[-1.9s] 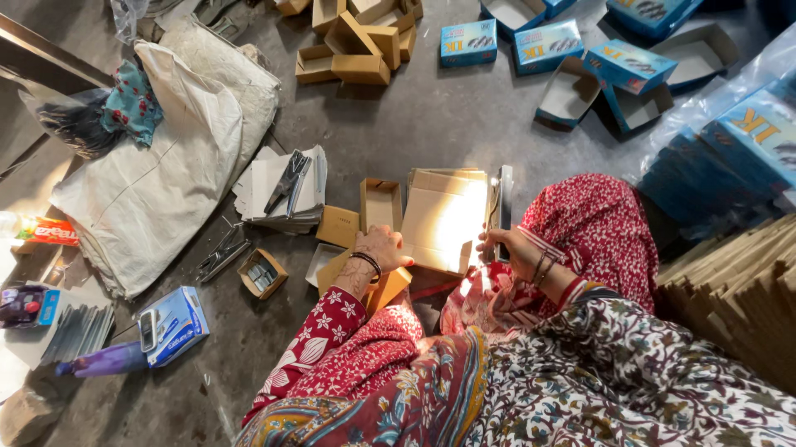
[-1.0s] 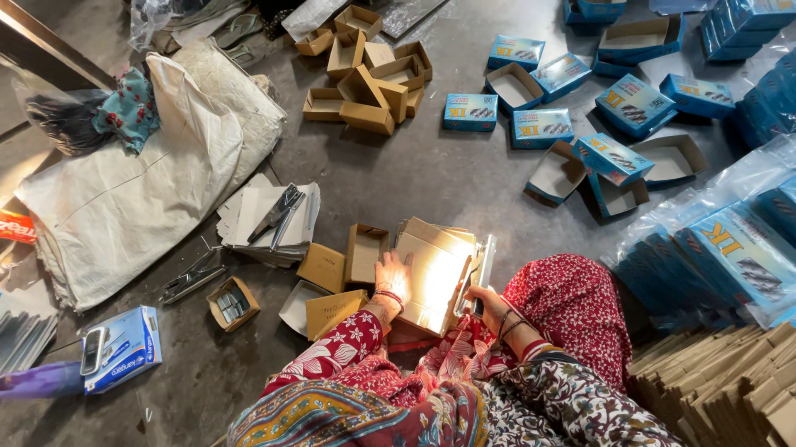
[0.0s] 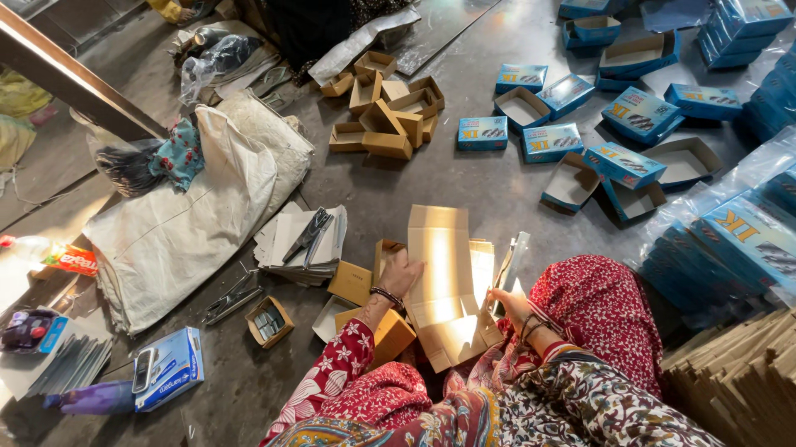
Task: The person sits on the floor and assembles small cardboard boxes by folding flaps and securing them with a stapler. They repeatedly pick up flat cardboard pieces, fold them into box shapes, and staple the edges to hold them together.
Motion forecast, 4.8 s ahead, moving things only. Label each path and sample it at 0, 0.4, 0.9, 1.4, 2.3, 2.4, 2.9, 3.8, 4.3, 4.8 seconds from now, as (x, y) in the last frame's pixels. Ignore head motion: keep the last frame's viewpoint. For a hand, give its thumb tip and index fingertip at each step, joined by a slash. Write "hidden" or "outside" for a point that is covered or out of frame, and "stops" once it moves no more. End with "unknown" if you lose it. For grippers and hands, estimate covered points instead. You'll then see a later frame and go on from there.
metal plier stapler: (511, 268) hidden hidden hidden hidden hidden hidden (502, 288) (545, 342) (525, 338)
brown cardboard box blank: (445, 286) (468, 284) (510, 327) (483, 334) (476, 341) (476, 343) (456, 324) (451, 299) (464, 307) (464, 313)
left hand: (426, 260)/(415, 264) (440, 263)/(437, 258) (467, 274)/(468, 255) (455, 272)/(467, 270) (456, 285)/(469, 251) (457, 289)/(478, 260) (416, 283)/(452, 256) (447, 326)/(449, 266) (465, 343)/(466, 277) (471, 356)/(474, 291)
right hand: (482, 283)/(479, 288) (495, 278)/(469, 280) (548, 275)/(555, 240) (526, 280)/(513, 271) (489, 279)/(495, 271) (489, 280)/(495, 271) (503, 261)/(500, 244) (528, 311)/(497, 307) (578, 394)/(513, 368) (549, 399)/(512, 373)

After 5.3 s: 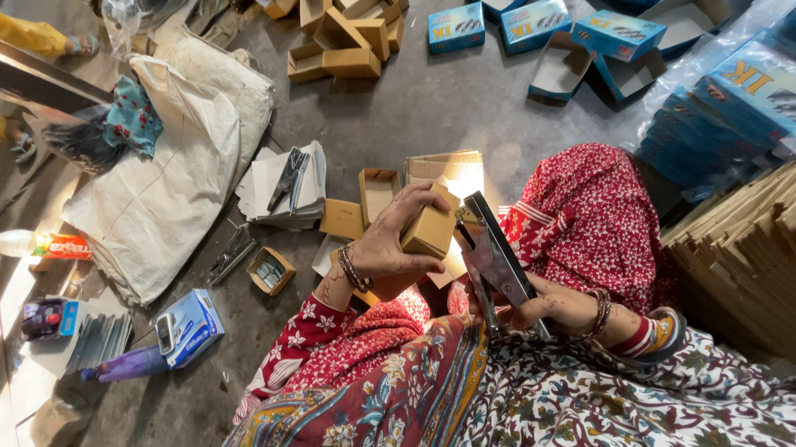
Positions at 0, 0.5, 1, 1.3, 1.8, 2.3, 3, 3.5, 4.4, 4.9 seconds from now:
metal plier stapler: (500, 258) (487, 283) (474, 283) (463, 223) (436, 178) (436, 178) (436, 178) (436, 178) (436, 178) (471, 185)
brown cardboard box blank: (424, 233) (426, 233) (426, 236) (407, 188) (423, 183) (484, 224) (458, 231) (445, 258) (436, 238) (416, 224)
left hand: (441, 276)/(443, 209) (441, 273)/(444, 213) (441, 276)/(445, 217) (440, 219)/(408, 159) (435, 212)/(380, 147) (451, 233)/(456, 182) (426, 211)/(447, 186) (440, 213)/(447, 175) (418, 203)/(430, 175) (375, 192)/(404, 160)
right hand: (522, 317)/(479, 285) (526, 345)/(486, 308) (491, 337)/(489, 328) (467, 264)/(465, 235) (463, 197)/(453, 182) (514, 194)/(503, 181) (501, 195)/(481, 178) (456, 217)/(460, 203) (449, 228)/(446, 195) (491, 197)/(467, 201)

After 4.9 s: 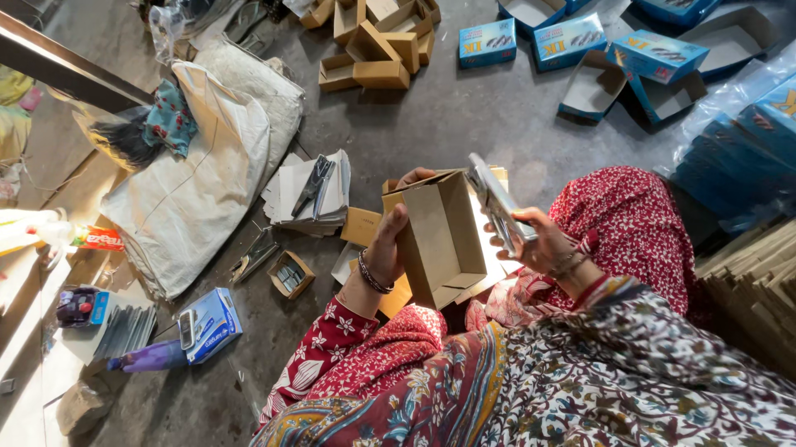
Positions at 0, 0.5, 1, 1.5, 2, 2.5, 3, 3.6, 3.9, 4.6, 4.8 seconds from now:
metal plier stapler: (500, 205) (591, 269) (573, 270) (547, 274) (540, 302) (530, 282) (503, 206) (499, 200) (504, 197) (496, 207) (495, 209)
brown cardboard box blank: (439, 238) (470, 240) (470, 247) (475, 250) (470, 253) (453, 244) (385, 245) stops
brown cardboard box blank: (488, 255) (488, 255) (488, 255) (488, 255) (488, 255) (488, 255) (467, 237) (462, 241) (463, 240) (463, 235) (462, 234)
left hand: (403, 208)/(433, 175) (454, 268)/(462, 206) (468, 285)/(473, 225) (475, 294)/(479, 230) (473, 293)/(479, 236) (463, 269)/(455, 223) (460, 272)/(448, 257) (456, 257)/(433, 231) (452, 258)/(428, 230) (456, 254)/(434, 226) (457, 254)/(436, 230)
right hand: (517, 214)/(490, 216) (584, 318)/(511, 294) (561, 323)/(515, 308) (542, 332)/(514, 316) (551, 368)/(512, 326) (524, 331)/(504, 316) (489, 238)/(491, 231) (479, 238)/(482, 228) (478, 232)/(478, 230) (487, 245)/(496, 236) (488, 247)/(495, 228)

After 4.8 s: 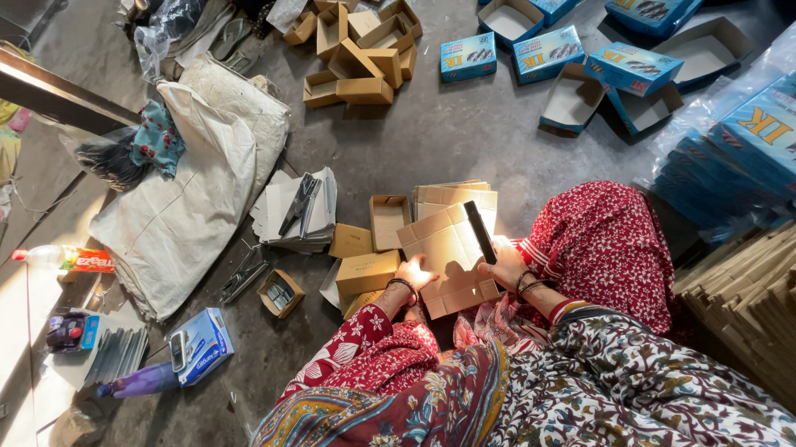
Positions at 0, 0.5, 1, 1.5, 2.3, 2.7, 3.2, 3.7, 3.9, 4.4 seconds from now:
metal plier stapler: (480, 233) (503, 220) hidden hidden hidden hidden hidden hidden hidden hidden
brown cardboard box blank: (448, 260) (435, 223) (434, 230) (451, 249) (475, 273) (482, 279) (475, 303) (480, 297) (475, 306) (426, 276)
left hand: (446, 272)/(424, 247) (410, 218)/(392, 192) (405, 230)/(381, 200) (429, 249)/(398, 209) (428, 223)/(418, 181) (420, 216)/(426, 195) (446, 225)/(452, 204) (446, 247)/(459, 214) (452, 263)/(476, 217) (379, 236)/(407, 190)
right hand: (477, 264)/(483, 245) (477, 250)/(487, 252) (480, 232)/(477, 211) (474, 266)/(490, 214) (517, 214)/(525, 165) (528, 202)/(522, 190) (476, 243)/(484, 215) (476, 241)/(485, 228) (473, 244)/(484, 230) (469, 233)/(468, 207)

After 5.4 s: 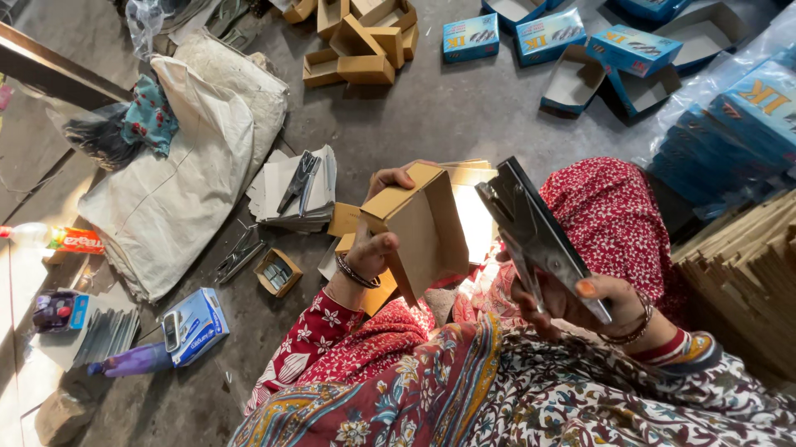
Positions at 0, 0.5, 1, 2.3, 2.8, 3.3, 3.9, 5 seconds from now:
metal plier stapler: (537, 238) (524, 256) (507, 261) (496, 289) hidden hidden (436, 194) hidden
brown cardboard box blank: (419, 231) (431, 230) (439, 238) (439, 236) (433, 191) (470, 226) (473, 261) (454, 254)
left hand: (394, 242)/(408, 184) (446, 285)/(444, 214) (451, 292)/(457, 218) (450, 277)/(447, 205) (430, 238)/(383, 151) (440, 256)/(440, 173) (442, 233)/(474, 209) (445, 215)/(451, 188)
right hand: (582, 288)/(508, 263) (551, 305)/(500, 293) (516, 316)/(502, 304) (500, 339)/(484, 310) (456, 231)/(464, 219) (505, 186)/(492, 178) (498, 216)/(475, 209) (472, 205)/(473, 192)

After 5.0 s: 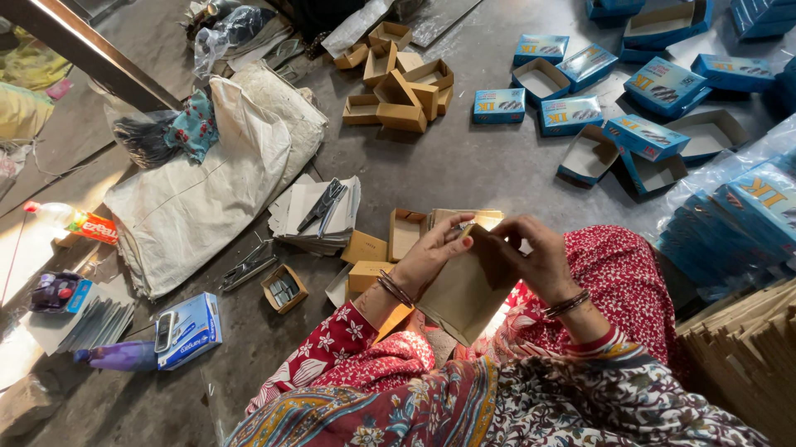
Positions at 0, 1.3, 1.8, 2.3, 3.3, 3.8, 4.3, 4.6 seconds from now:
metal plier stapler: hidden (486, 234) (548, 304) (538, 305) (505, 339) (500, 338) (498, 339) (495, 304)
brown cardboard box blank: (471, 283) (437, 253) (447, 255) (454, 266) (466, 266) (470, 269) (475, 272) (449, 253)
left hand: (468, 245)/(476, 222) (413, 253)/(441, 214) (427, 294)/(453, 238) (441, 316)/(465, 261) (457, 318)/(486, 255) (462, 322)/(490, 260) (468, 321)/(494, 263) (462, 282)/(461, 234)
right hand: (496, 240)/(498, 228) (500, 256)/(490, 250) (590, 362)/(515, 328) (562, 363)/(506, 323) (530, 406)/(492, 352) (524, 405)/(495, 341) (498, 392)/(492, 376) (500, 350)/(485, 317)

